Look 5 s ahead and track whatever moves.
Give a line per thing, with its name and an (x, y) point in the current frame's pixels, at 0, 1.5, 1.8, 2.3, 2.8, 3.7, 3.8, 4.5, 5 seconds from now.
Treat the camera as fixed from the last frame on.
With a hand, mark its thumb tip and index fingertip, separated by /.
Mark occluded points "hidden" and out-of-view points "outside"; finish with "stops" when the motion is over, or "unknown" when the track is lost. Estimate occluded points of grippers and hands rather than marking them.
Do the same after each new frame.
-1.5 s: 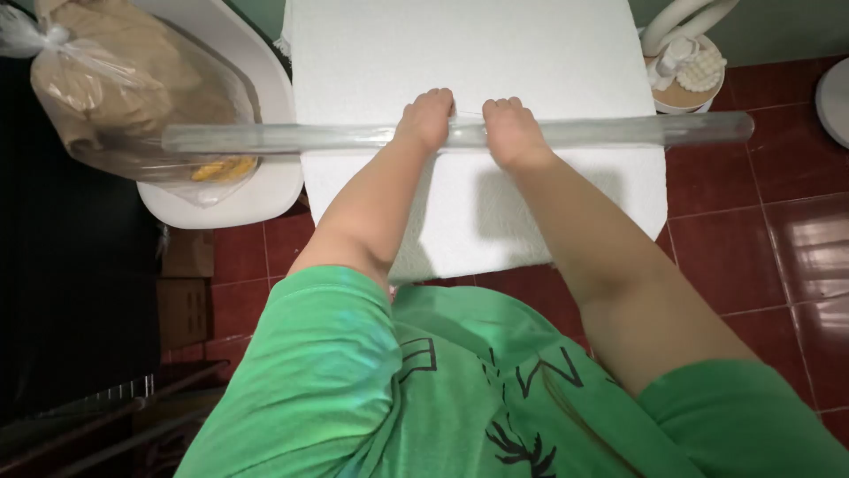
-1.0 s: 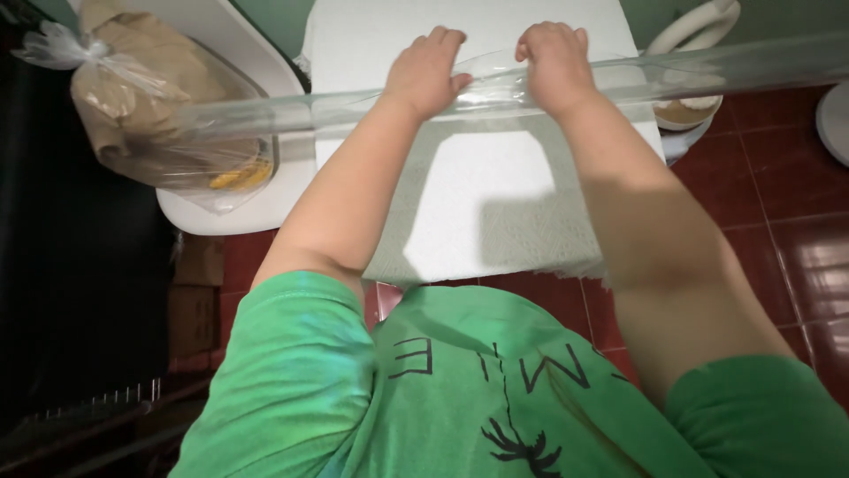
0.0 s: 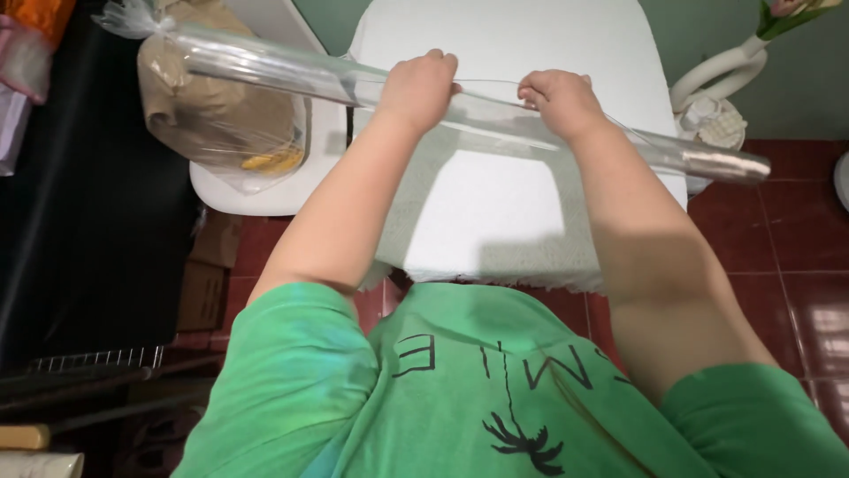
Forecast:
clear plastic wrapping sheet: (475, 113) (490, 139) (510, 158) (497, 141) (521, 154) (535, 122) (534, 113) (505, 139) (478, 111)
left hand: (455, 88)/(444, 78) (353, 119)/(331, 106) (357, 132)/(349, 92) (369, 81)/(364, 84) (397, 122)/(382, 110) (506, 75)/(493, 81) (511, 93)/(498, 87) (509, 116)/(487, 115) (474, 76)/(451, 76)
right hand: (521, 92)/(519, 96) (448, 106)/(449, 108) (445, 113)/(439, 116) (465, 122)/(472, 98) (561, 136)/(567, 135) (612, 83)/(617, 95) (610, 78)/(615, 88) (657, 109)/(666, 84) (636, 77)/(656, 72)

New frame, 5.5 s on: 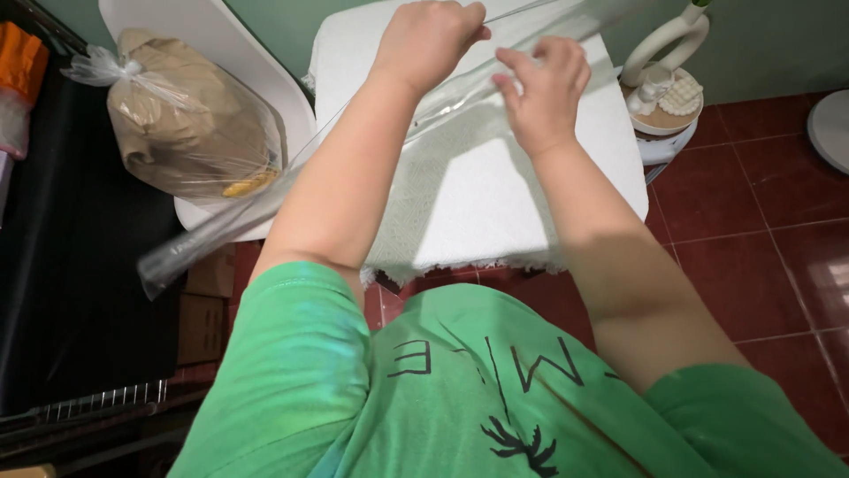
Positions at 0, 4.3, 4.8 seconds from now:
clear plastic wrapping sheet: (431, 113) (414, 54) (471, 76)
left hand: (484, 35)/(466, 37) outside (591, 127)/(592, 118)
right hand: (487, 85)/(500, 61) (468, 28)/(454, 21) (492, 17)/(494, 22)

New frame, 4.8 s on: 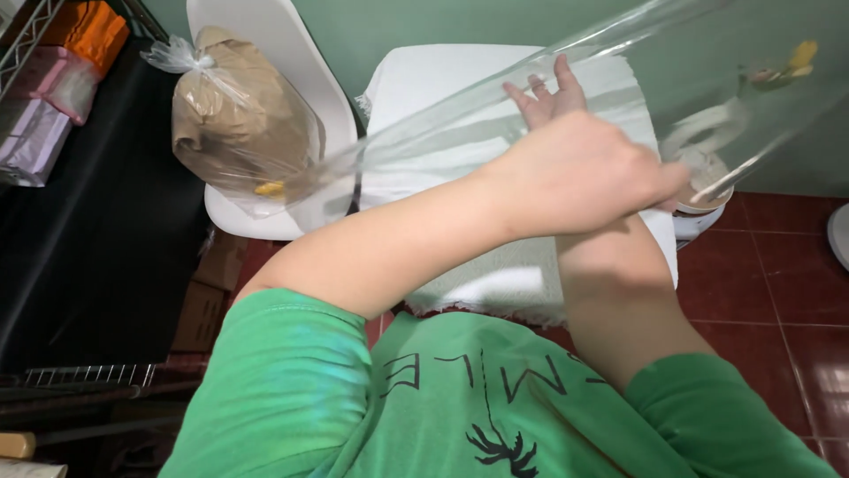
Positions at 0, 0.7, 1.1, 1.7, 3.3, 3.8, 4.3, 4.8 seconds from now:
clear plastic wrapping sheet: (531, 113) (546, 141) (523, 138) (454, 172) hidden hidden (499, 201) (505, 217)
left hand: (653, 180)/(654, 172) (493, 49)/(496, 71) (468, 103)/(466, 105) (465, 135)/(462, 97) unknown
right hand: (555, 63)/(554, 67) (555, 75)/(526, 67) (562, 134)/(565, 95) (612, 122)/(630, 91) unknown

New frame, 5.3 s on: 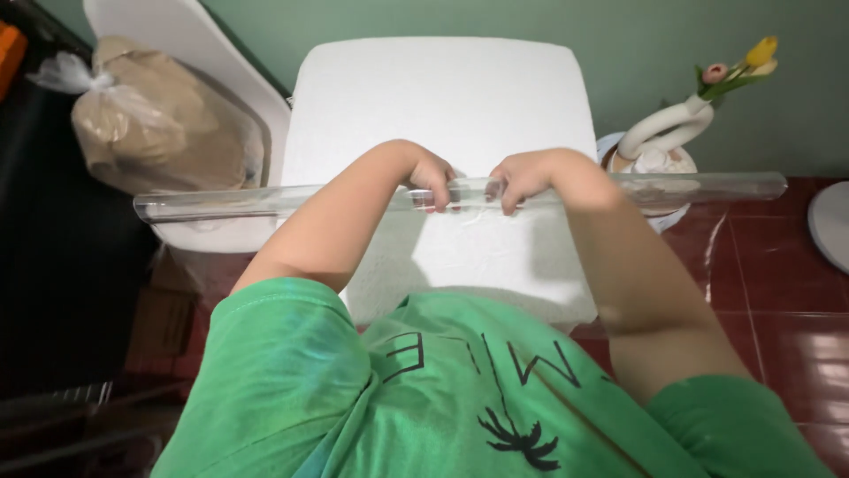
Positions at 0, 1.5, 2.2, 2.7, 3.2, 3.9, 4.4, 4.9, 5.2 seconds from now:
clear plastic wrapping sheet: (471, 206) (495, 155) (479, 129) (487, 128) (483, 114) (479, 106) (495, 175) (516, 217) (515, 217)
left hand: (443, 211)/(453, 210) (450, 148)/(469, 120) (446, 121)/(461, 83) (466, 110)/(476, 56) (461, 86)/(464, 23) (458, 51)/outside (465, 150)/(475, 109) (484, 206)/(493, 172) (485, 213)/(495, 178)
right hand: (509, 214)/(490, 204) (531, 152)/(526, 128) (506, 118)/(518, 66) (530, 115)/(529, 92) (506, 77)/(539, 16) (527, 52)/outside (533, 157)/(541, 113) (548, 216)/(566, 179) (553, 226)/(561, 184)

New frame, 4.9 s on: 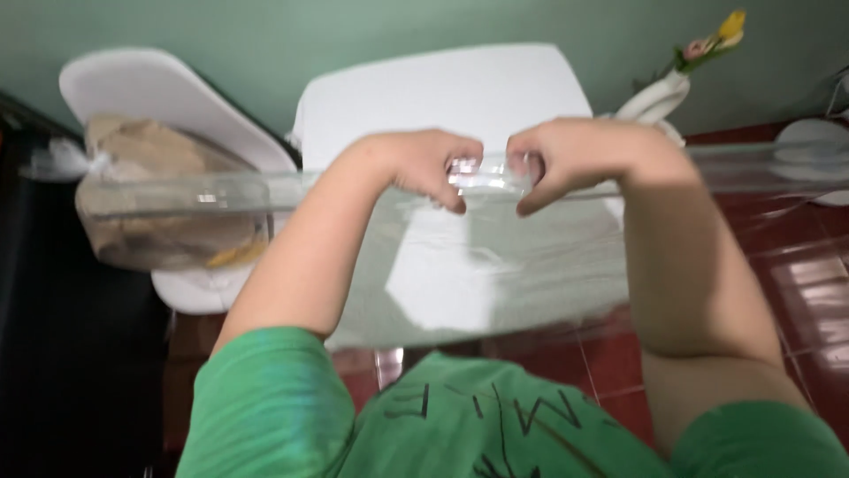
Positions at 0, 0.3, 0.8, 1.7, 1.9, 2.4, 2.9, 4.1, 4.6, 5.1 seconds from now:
clear plastic wrapping sheet: (491, 219) (489, 219) (476, 256) (467, 272) (465, 266) (458, 236) (460, 221) (463, 221) (460, 210) (474, 210)
left hand: (458, 212)/(464, 179) (460, 219)/(466, 184) (444, 267)/(447, 235) (439, 286)/(450, 256) (434, 280)/(444, 252) (426, 229)/(444, 209) (437, 214)/(443, 188) (440, 219)/(421, 194) (452, 202)/(412, 135) (453, 171)/(424, 128)
right hand: (521, 214)/(534, 177) (526, 224)/(531, 182) (508, 257)/(498, 223) (503, 279)/(496, 254) (500, 269)/(488, 248) (491, 240)/(483, 208) (493, 212)/(484, 183) (491, 206)/(486, 179) (481, 162)/(519, 149) (507, 141)/(523, 116)

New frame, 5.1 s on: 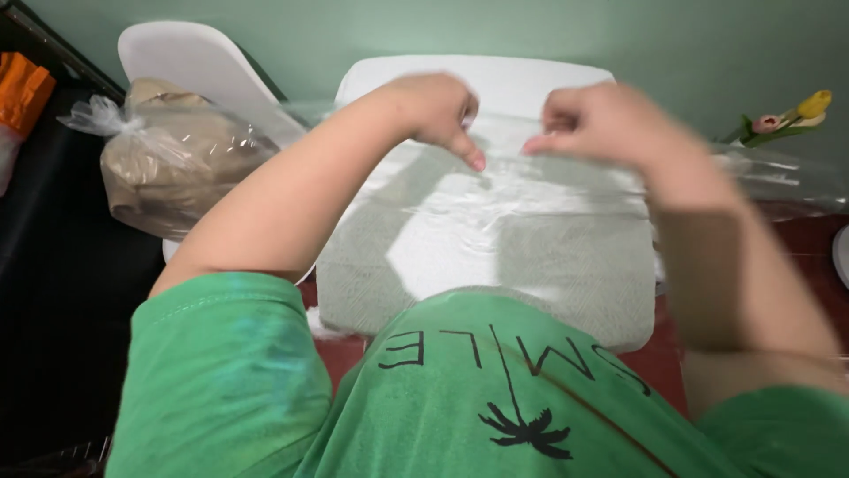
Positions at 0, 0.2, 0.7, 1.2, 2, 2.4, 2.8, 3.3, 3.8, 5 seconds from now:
clear plastic wrapping sheet: (491, 212) (493, 201) (494, 202) (494, 207) (464, 245) (453, 272) (439, 271) (440, 265) (452, 276) (458, 268)
left hand: (476, 171)/(454, 130) (482, 168)/(457, 96) (494, 74)/(452, 132) (467, 125)/(438, 93) (435, 132)/(441, 89) (446, 305)/(452, 262) (431, 308)/(434, 265) (415, 239)/(408, 226) (423, 230)/(437, 242) (461, 257)/(463, 233)
right hand: (530, 150)/(548, 131) (560, 83)/(551, 126) (560, 121)/(614, 96) (580, 111)/(608, 96) (457, 283)/(481, 237) (472, 283)/(486, 251) (493, 316)/(509, 292) (482, 306)/(493, 280) (478, 290)/(498, 254) (468, 281)/(488, 250)

